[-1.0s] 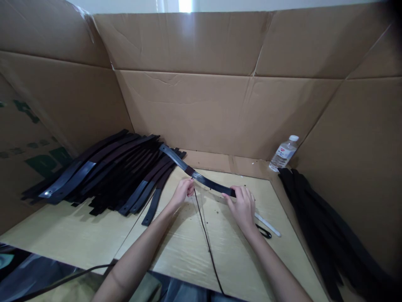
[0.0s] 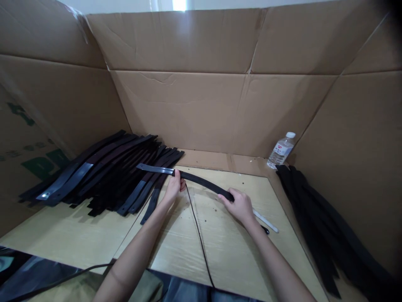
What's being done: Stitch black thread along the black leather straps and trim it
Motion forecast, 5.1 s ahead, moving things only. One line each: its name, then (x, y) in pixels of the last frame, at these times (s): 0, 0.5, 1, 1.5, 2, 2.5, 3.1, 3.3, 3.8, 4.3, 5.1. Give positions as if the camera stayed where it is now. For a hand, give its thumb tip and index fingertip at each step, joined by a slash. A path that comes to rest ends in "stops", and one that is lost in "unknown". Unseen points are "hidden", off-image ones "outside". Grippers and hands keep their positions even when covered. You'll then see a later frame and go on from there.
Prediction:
curved black strap: (192, 178) (196, 178) (199, 182) (198, 181) (198, 181) (194, 182) (194, 178) (194, 178) (197, 180) (201, 185) (200, 184)
left hand: (178, 169)/(179, 183) (184, 171)/(183, 186) (186, 173)/(183, 184) (186, 173)/(183, 184) (189, 175)/(185, 187) (191, 179)/(186, 185) (192, 177)/(187, 189) (193, 177)/(187, 189) (192, 176)/(187, 188) (194, 177)/(188, 188) (193, 180)/(188, 189)
right hand: (220, 195)/(228, 199) (225, 193)/(231, 193) (229, 195)/(228, 194) (223, 192)/(224, 188) (223, 193)/(226, 187) (225, 196)/(228, 196) (223, 192)/(225, 192) (223, 192)/(226, 191) (222, 194)/(227, 193) (225, 195)/(227, 194) (223, 192)/(224, 190)

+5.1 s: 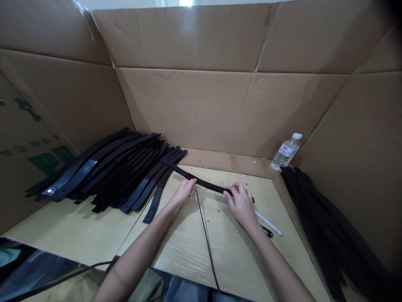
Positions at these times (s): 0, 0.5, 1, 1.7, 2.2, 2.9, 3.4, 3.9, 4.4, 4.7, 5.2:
curved black strap: (203, 184) (201, 182) (203, 180) (201, 181) (196, 176) (200, 178) stops
right hand: (227, 192)/(228, 190) (223, 194)/(225, 190) (223, 194)/(227, 190) (230, 196)/(230, 194) (224, 192)/(229, 198) (224, 195)/(229, 196) (224, 194)/(225, 192) (225, 194)/(228, 190) (227, 193)/(230, 192) (228, 191)/(229, 187) (228, 192)/(231, 188)

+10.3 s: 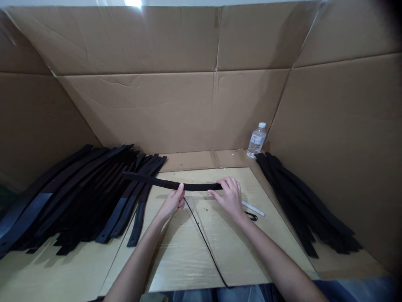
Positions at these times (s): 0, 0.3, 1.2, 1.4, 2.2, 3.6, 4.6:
right hand: (210, 191)/(217, 185) (209, 193)/(218, 193) (211, 189)/(210, 184) (215, 188)/(213, 184) (211, 190)/(211, 186) (209, 192)/(208, 189) (210, 194)/(210, 194)

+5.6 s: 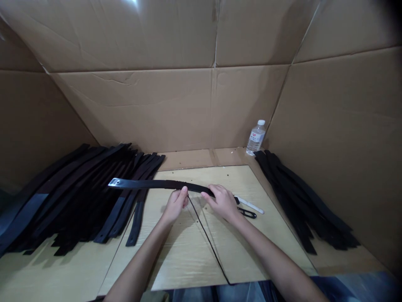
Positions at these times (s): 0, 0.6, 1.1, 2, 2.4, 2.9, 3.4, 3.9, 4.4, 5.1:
curved black strap: (180, 185) (175, 181) (173, 181) (192, 189) (193, 190) (197, 186) (192, 191) (181, 187) stops
black thread: (207, 238) (204, 235) (203, 235) (215, 241) (215, 242) (214, 242) (213, 242) (201, 239) (194, 244) (193, 246)
left hand: (186, 187)/(184, 203) (176, 181)/(178, 198) (176, 184)/(178, 199) (190, 192)/(190, 207) (191, 192)/(189, 206) (197, 196)/(194, 204) (193, 190)/(189, 206) (169, 178)/(175, 189) (174, 179)/(169, 191) (179, 181)/(180, 189)
right hand: (203, 193)/(208, 194) (200, 194)/(205, 195) (201, 195)/(205, 195) (199, 206)/(196, 188) (200, 206)/(195, 187) (201, 200)/(199, 185) (208, 201)/(203, 196) (201, 198)/(209, 202) (204, 195)/(212, 196) (210, 192)/(217, 191)

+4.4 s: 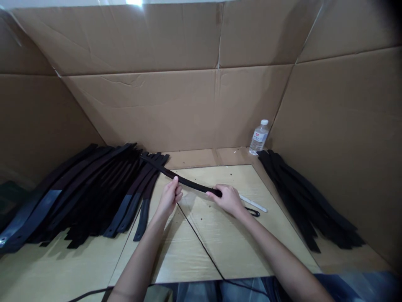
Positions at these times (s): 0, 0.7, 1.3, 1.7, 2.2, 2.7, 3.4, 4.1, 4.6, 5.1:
left hand: (179, 177)/(174, 189) (184, 179)/(185, 187) (183, 180)/(179, 190) (184, 180)/(176, 193) (182, 179)/(176, 192) (182, 179)/(189, 188) (178, 179)/(175, 192) stops
right hand: (208, 192)/(215, 194) (213, 190)/(220, 189) (213, 188)/(212, 184) (213, 187)/(213, 183) (211, 190)/(213, 186) (212, 192)/(215, 192) (210, 191)/(213, 189) (209, 191)/(212, 187) (210, 192)/(213, 187) (214, 192)/(215, 191)

